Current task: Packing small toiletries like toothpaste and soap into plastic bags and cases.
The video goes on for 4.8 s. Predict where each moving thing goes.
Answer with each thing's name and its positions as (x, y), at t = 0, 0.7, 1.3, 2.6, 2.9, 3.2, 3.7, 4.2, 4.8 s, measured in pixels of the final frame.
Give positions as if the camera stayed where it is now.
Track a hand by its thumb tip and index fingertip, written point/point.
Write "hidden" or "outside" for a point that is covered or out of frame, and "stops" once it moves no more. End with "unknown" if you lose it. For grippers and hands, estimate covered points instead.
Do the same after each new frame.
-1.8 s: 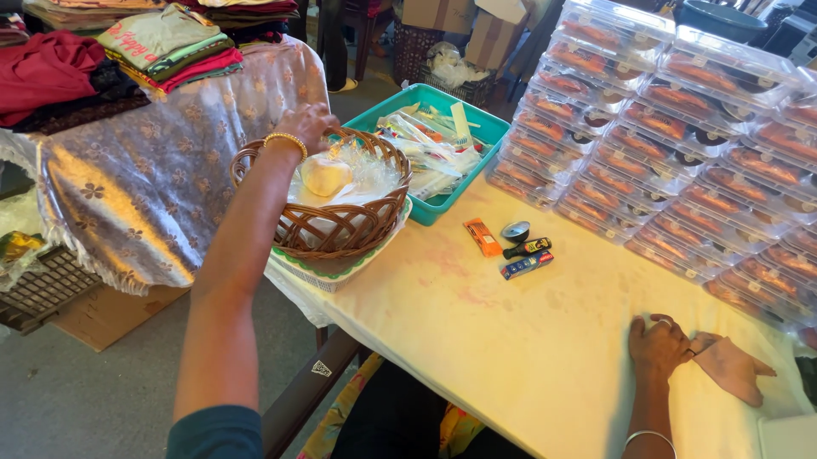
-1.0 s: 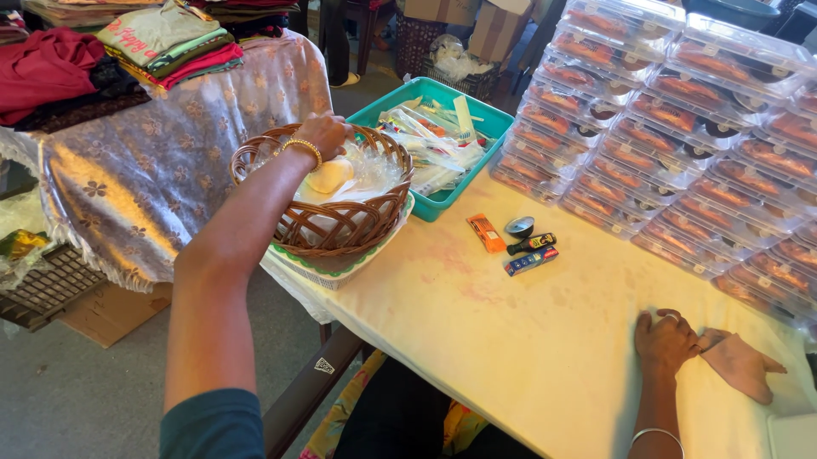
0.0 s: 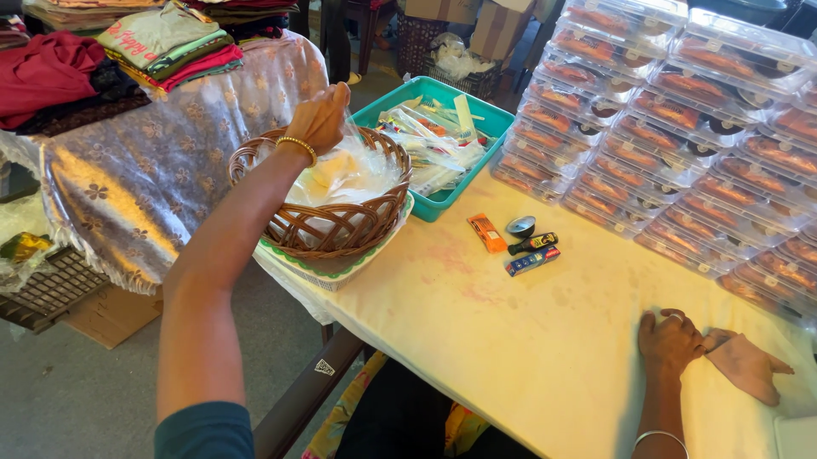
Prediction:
clear plastic bag: (342, 138) (526, 99) (569, 319) (572, 312) (577, 303) (570, 332) (584, 327) (580, 330) (565, 336)
left hand: (335, 114)/(342, 99) (497, 135)/(486, 93) (566, 282)/(565, 263) (556, 271)/(551, 272) (554, 271)/(546, 275) (565, 294)/(557, 285) (565, 308)/(559, 299) (566, 296)/(560, 288) (561, 283)/(558, 282)
right hand: (647, 313)/(665, 315) (652, 303)/(674, 299) (631, 292)/(622, 278) (599, 291)/(599, 292) (611, 285)/(597, 292) (589, 287)/(592, 293) (609, 289)/(610, 288) (599, 295)/(604, 294) (563, 295)/(569, 294)

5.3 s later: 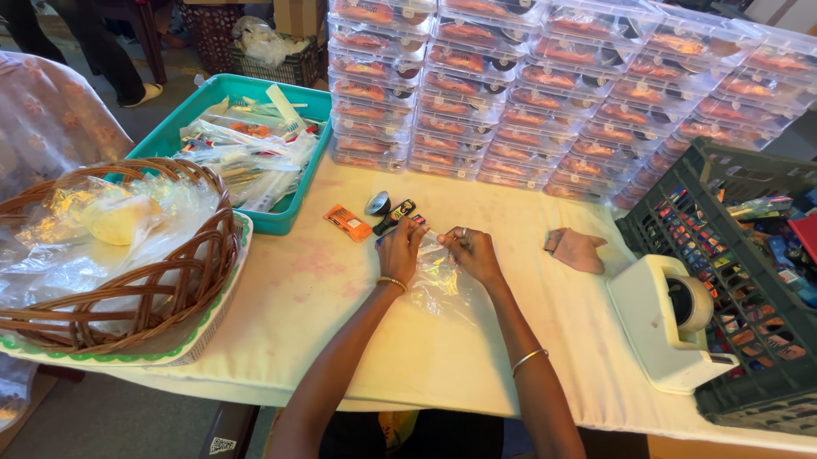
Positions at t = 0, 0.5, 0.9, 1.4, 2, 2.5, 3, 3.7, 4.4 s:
clear plastic bag: (438, 280) (434, 265) (436, 263) (452, 262) (448, 250) (450, 258) (450, 249) (449, 231) (444, 230)
left hand: (427, 227)/(417, 230) (403, 223)/(393, 219) (409, 222)/(404, 220) (414, 225)/(414, 231) (415, 243)/(408, 237) (416, 240)/(409, 238) (419, 225)/(416, 225) (417, 229)/(419, 231) (406, 217)/(414, 222)
right hand: (440, 239)/(443, 248) (486, 227)/(488, 235) (469, 240)/(469, 238) (478, 232)/(485, 235) (421, 252)/(421, 237) (459, 240)/(469, 224) (474, 233)/(492, 221) (491, 228)/(494, 225) (496, 222)/(481, 219)

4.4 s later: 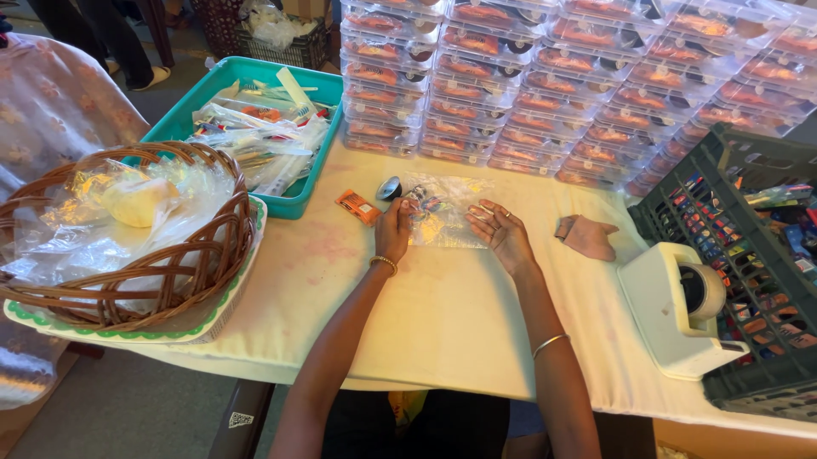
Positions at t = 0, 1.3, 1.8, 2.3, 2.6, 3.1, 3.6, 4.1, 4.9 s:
clear plastic bag: (446, 214) (416, 222) (361, 206) (375, 200) (372, 199) (386, 197) (435, 216) (444, 230) (441, 237)
blue and red toothpaste box: (424, 208) hidden (414, 218) (464, 205) (464, 208) (445, 215) (456, 200) (464, 217) (446, 213)
left hand: (406, 201)/(414, 206) (405, 202)/(421, 177) (338, 193)/(354, 176) (359, 193)/(371, 178) (355, 191)/(366, 178) (372, 192)/(381, 176) (436, 238)/(443, 211) (363, 187)/(409, 179) (428, 210)/(429, 207)
right hand: (498, 205)/(483, 202) (418, 250)/(422, 222) (431, 223)/(429, 201) (472, 220)/(477, 210) (481, 219)/(486, 209) (459, 228)/(469, 218) (468, 222)/(490, 201) (478, 227)/(487, 211) (461, 230)/(483, 220)

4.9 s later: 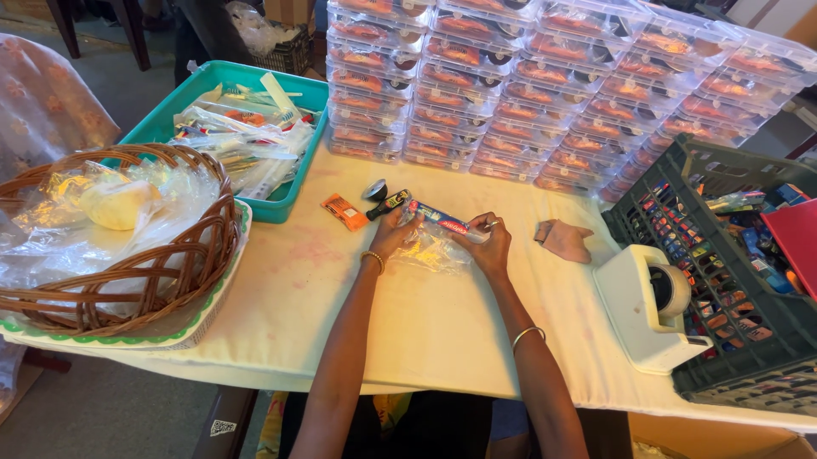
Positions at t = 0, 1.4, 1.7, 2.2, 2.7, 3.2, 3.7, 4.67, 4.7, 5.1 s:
clear plastic bag: (431, 242) (373, 183) (393, 196) (409, 200) (418, 219) (417, 220) (425, 227) (416, 221) (416, 220) (372, 181)
blue and red toothpaste box: (440, 218) (351, 177) (371, 176) (389, 180) (409, 195) (407, 195) (418, 201) (409, 193) (408, 192) (357, 168)
small black and yellow tube: (389, 203) (389, 203) (389, 203) (436, 210) (498, 197) (468, 212) (437, 214) (415, 205) (413, 204) (363, 178)
left hand: (419, 215)/(419, 212) (350, 199)/(361, 188) (358, 197)/(369, 189) (373, 192)/(382, 191) (393, 201)/(396, 204) (392, 201)/(395, 204) (405, 209)/(403, 209) (406, 215)/(399, 206) (404, 213)/(397, 205) (364, 197)/(360, 185)
right hand: (451, 235)/(473, 225) (475, 222)/(480, 218) (407, 235)/(398, 223) (446, 226)/(445, 220) (513, 214)/(515, 211) (492, 215)/(489, 209) (463, 215)/(463, 214) (451, 223)/(448, 225) (449, 225)/(448, 227) (449, 235)/(453, 234)

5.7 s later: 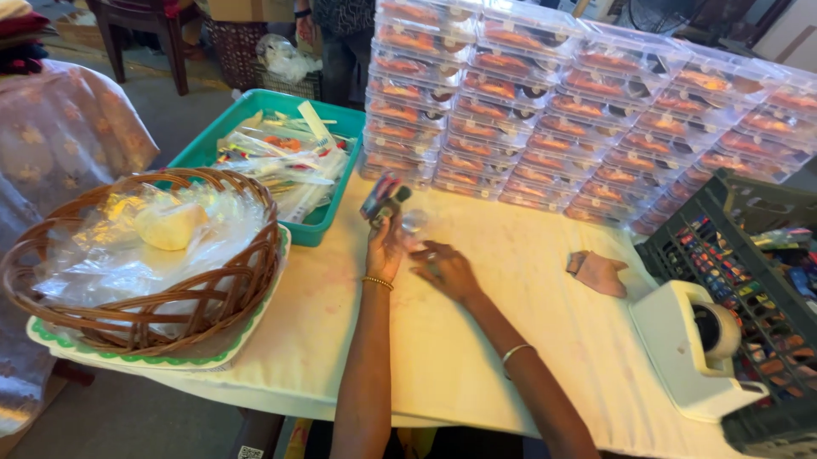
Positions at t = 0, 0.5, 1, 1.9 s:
clear plastic bag: (396, 210) (428, 237) (426, 243) (438, 254)
blue and red toothpaste box: (379, 195) (415, 210) (425, 214) (429, 232)
small black and yellow tube: (391, 207) (414, 224) (425, 229) (428, 243)
orange soap packet: (443, 229) (508, 227) (478, 250) (455, 266)
left hand: (381, 220)/(384, 209) (411, 230)/(405, 223) (419, 233)/(413, 225) (429, 248)/(397, 210)
right hand: (416, 269)/(419, 256) (518, 235)/(526, 230) (495, 240)/(491, 236) (476, 260)/(478, 246)

